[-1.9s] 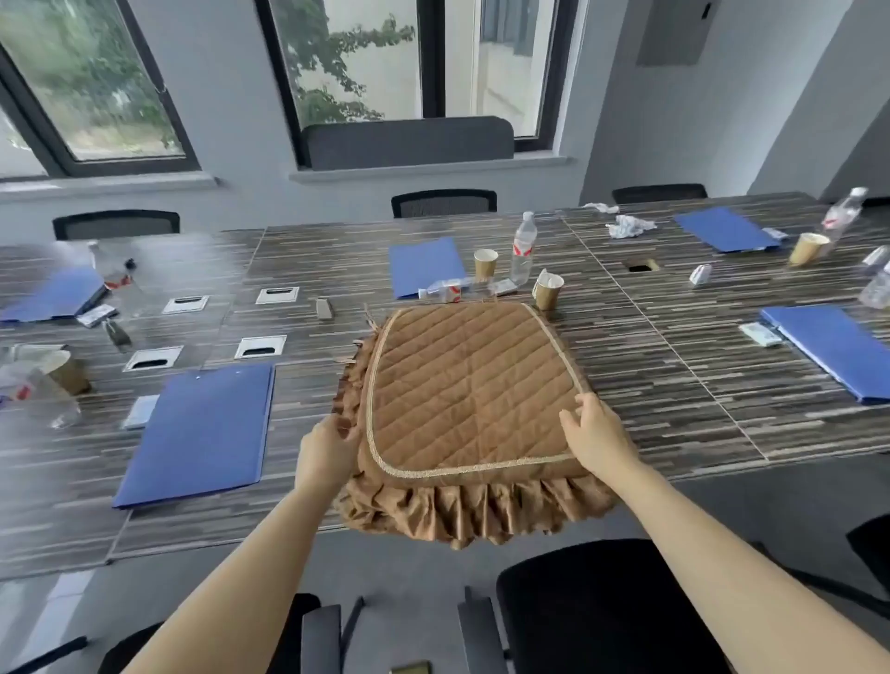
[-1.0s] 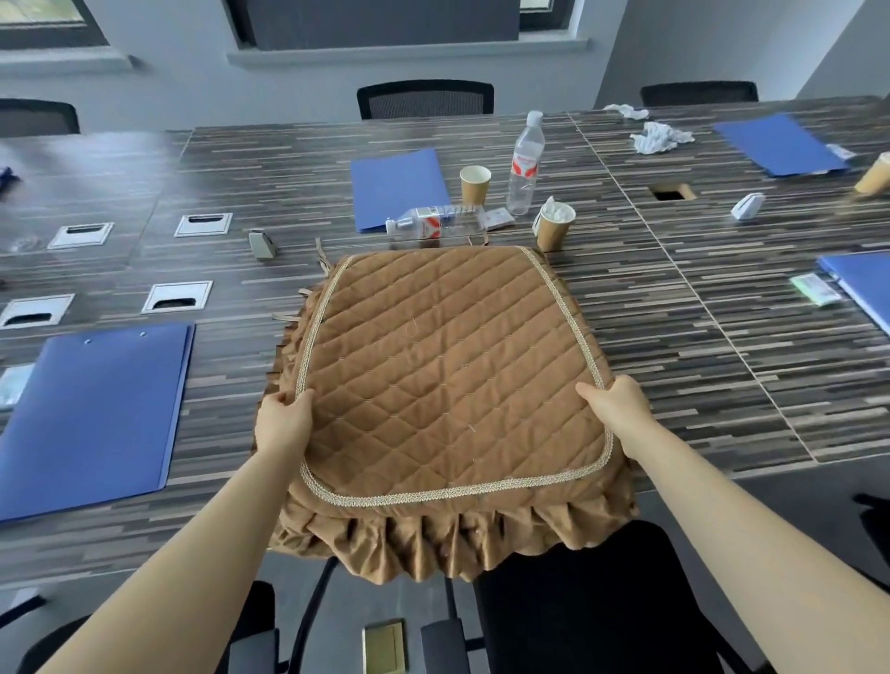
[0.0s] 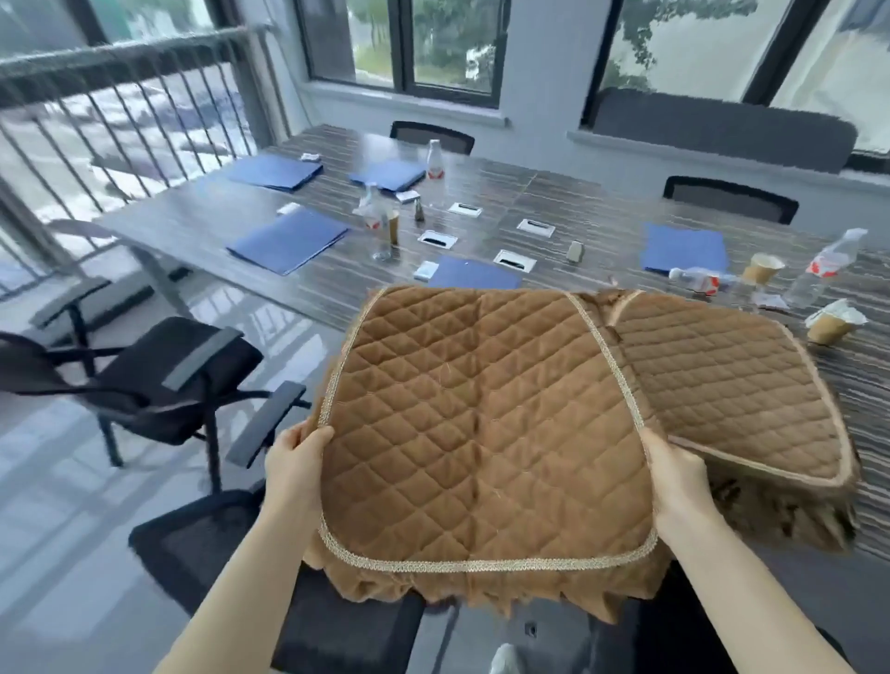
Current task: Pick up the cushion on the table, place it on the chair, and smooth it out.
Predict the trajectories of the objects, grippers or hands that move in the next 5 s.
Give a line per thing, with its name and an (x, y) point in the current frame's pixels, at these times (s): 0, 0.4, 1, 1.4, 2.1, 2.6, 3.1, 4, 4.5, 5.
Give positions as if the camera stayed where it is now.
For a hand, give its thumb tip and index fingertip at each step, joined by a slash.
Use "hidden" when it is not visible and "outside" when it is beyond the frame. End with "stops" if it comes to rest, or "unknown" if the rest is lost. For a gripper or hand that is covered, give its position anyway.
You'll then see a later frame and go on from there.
brown quilted ruffled cushion: (484, 438) (99, 598) outside outside outside outside outside (40, 225) (67, 237) (119, 303)
left hand: (330, 427)/(325, 421) outside outside outside outside outside outside outside outside/(0, 208) (51, 304)/(51, 307)
right hand: (635, 426)/(624, 440) (326, 491)/(330, 500) (50, 449)/(80, 451) outside outside outside outside (89, 289)/(137, 306) (118, 289)/(144, 280) (152, 330)/(162, 331)

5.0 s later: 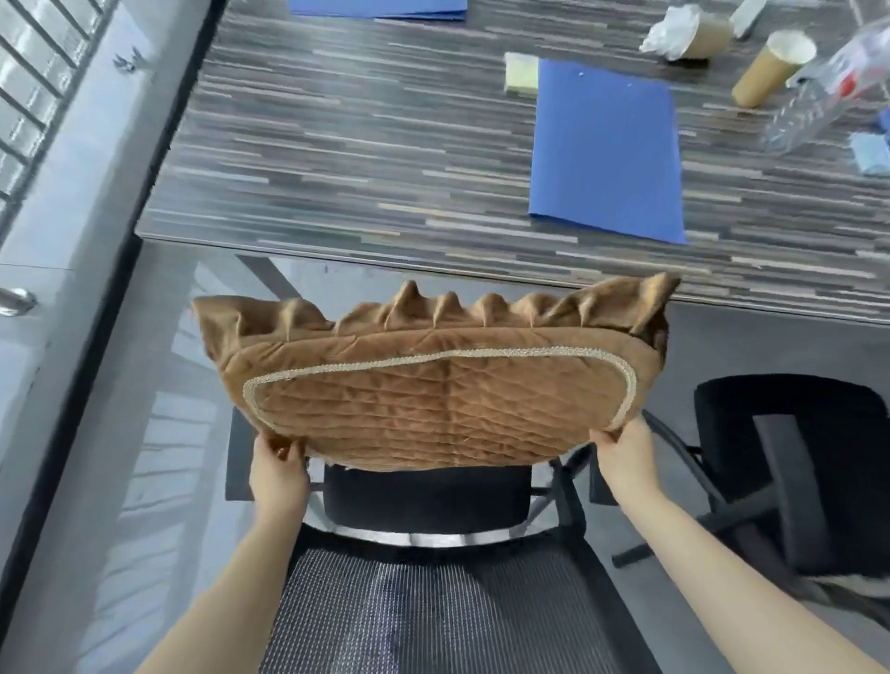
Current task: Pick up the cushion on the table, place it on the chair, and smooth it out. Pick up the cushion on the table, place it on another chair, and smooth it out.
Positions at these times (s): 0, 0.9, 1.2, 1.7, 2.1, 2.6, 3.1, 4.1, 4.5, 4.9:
brown quilted ruffled cushion: (441, 389) (414, 410) (420, 420) (425, 416) (421, 411) (426, 417) (424, 431) (406, 362) stops
left hand: (295, 440)/(285, 440) (326, 451)/(299, 447) (332, 448)/(299, 438) (344, 443)/(316, 423) (388, 453)/(389, 407) (401, 424)/(380, 390) (388, 350)/(368, 328) (523, 575)/(545, 542) outside outside
right hand: (596, 430)/(599, 420) (531, 363)/(534, 334) (525, 420)/(542, 409) (520, 430)/(546, 417) (476, 437)/(484, 402) (462, 436)/(461, 403) (443, 346)/(445, 325) (642, 618)/(647, 571) outside outside

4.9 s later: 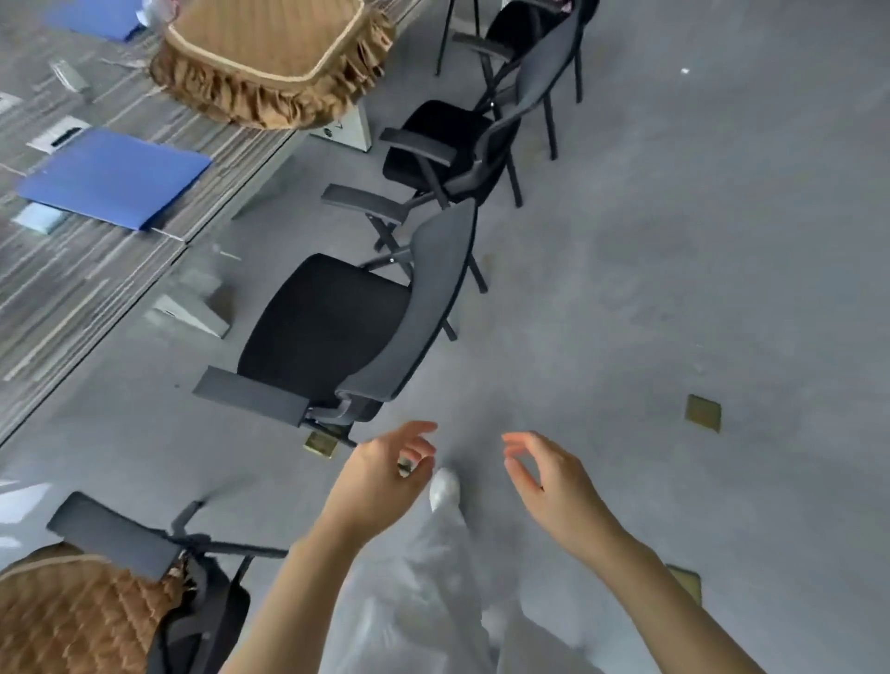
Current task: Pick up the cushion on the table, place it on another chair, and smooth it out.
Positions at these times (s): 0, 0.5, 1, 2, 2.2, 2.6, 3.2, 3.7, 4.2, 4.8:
brown quilted ruffled cushion: (271, 42) (271, 42) (271, 42) (271, 42) (283, 58) (285, 69) (280, 51) (343, 74) (388, 149) (327, 220)
left hand: (425, 460)/(437, 429) (450, 241)/(460, 227) (441, 144)/(438, 132) (328, 46)/(311, 51) (310, 57)/(300, 68) (291, 56)/(288, 66) outside outside (466, 73)/(449, 76) (415, 210)/(440, 240)
right hand: (507, 461)/(501, 440) (538, 235)/(531, 229) (532, 96)/(521, 100) outside/(370, 0) (358, 7)/(361, 22) (342, 8)/(348, 26) outside outside (474, 32)/(460, 22) (374, 82)/(346, 60)

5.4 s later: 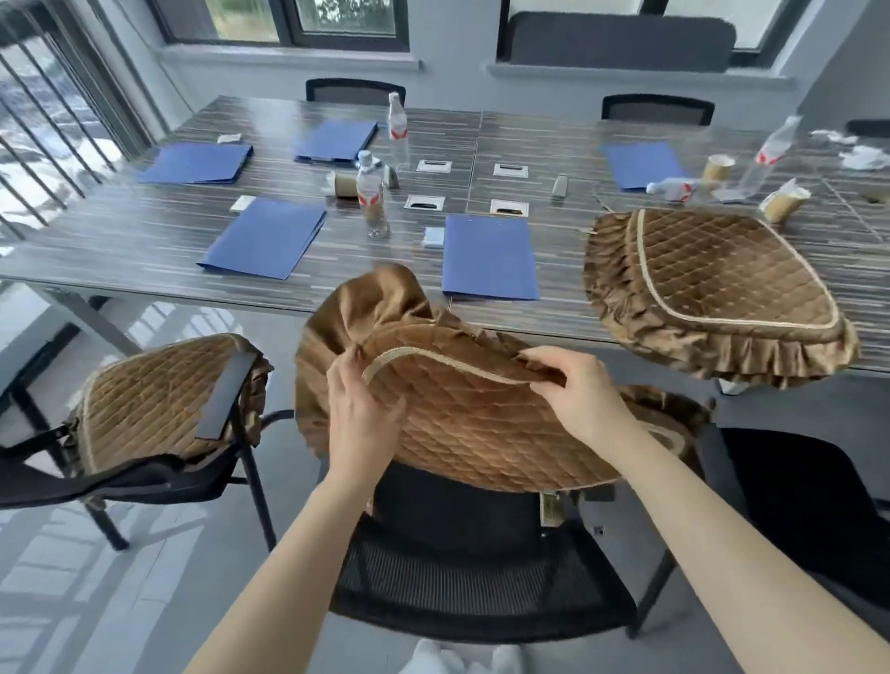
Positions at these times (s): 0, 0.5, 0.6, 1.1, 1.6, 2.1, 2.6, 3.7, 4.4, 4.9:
brown quilted ruffled cushion: (487, 403) (485, 372) (483, 370) (518, 369) (514, 372) (480, 377) (462, 416) (457, 436) stops
left hand: (404, 395)/(356, 351) (414, 377)/(406, 364) (406, 377)/(399, 368) (409, 376)/(396, 359) (374, 364)/(347, 351) (364, 385)/(352, 379) (371, 436)/(359, 425) (384, 460)/(378, 455) (390, 477)/(379, 450) (403, 470)/(376, 445)
right hand: (532, 383)/(512, 355) (588, 327)/(571, 274) (616, 328)/(610, 276) (630, 383)/(673, 344) (639, 385)/(652, 355) (584, 409)/(595, 388) (549, 434)/(566, 428) (527, 459)/(534, 462) (532, 484)/(542, 462) (512, 485)/(545, 467)

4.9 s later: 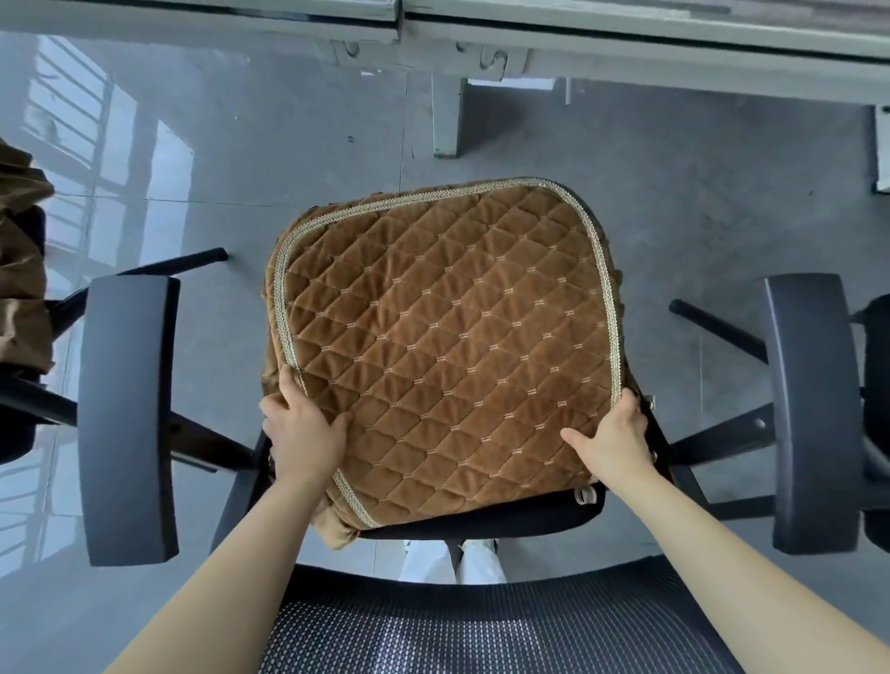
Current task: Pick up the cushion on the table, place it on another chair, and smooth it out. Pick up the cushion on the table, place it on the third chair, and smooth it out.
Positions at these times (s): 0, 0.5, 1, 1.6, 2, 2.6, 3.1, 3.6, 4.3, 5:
brown quilted ruffled cushion: (448, 354) (446, 372) (451, 347) (449, 360) (449, 350) (441, 345) (390, 321) stops
left hand: (346, 414)/(283, 369) (338, 379)/(271, 340) (324, 296)/(254, 293) (391, 274)/(366, 231) (387, 350)/(339, 309) (400, 374)/(359, 329) outside/(819, 568) outside outside outside
right hand: (562, 433)/(628, 392) (564, 359)/(625, 323) (565, 250)/(615, 221) (478, 264)/(488, 218) (515, 359)/(543, 311) (532, 384)/(548, 331) outside unknown

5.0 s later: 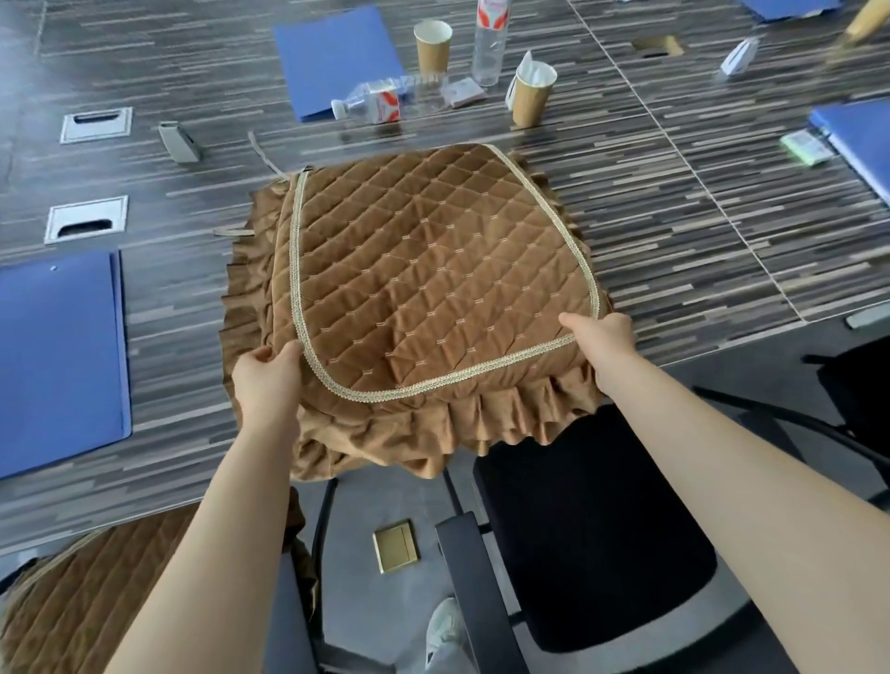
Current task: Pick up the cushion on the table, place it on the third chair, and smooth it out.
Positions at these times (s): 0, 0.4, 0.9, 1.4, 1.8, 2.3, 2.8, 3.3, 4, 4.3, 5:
brown quilted ruffled cushion: (434, 278) (443, 263) (526, 348) (840, 580) outside outside outside outside (737, 524) (701, 565) (580, 492)
left hand: (301, 340)/(285, 347) (302, 299)/(250, 297) (420, 455)/(342, 430) outside outside outside unknown
right hand: (558, 311)/(596, 324) (583, 264)/(606, 250) (715, 365)/(733, 312) outside unknown

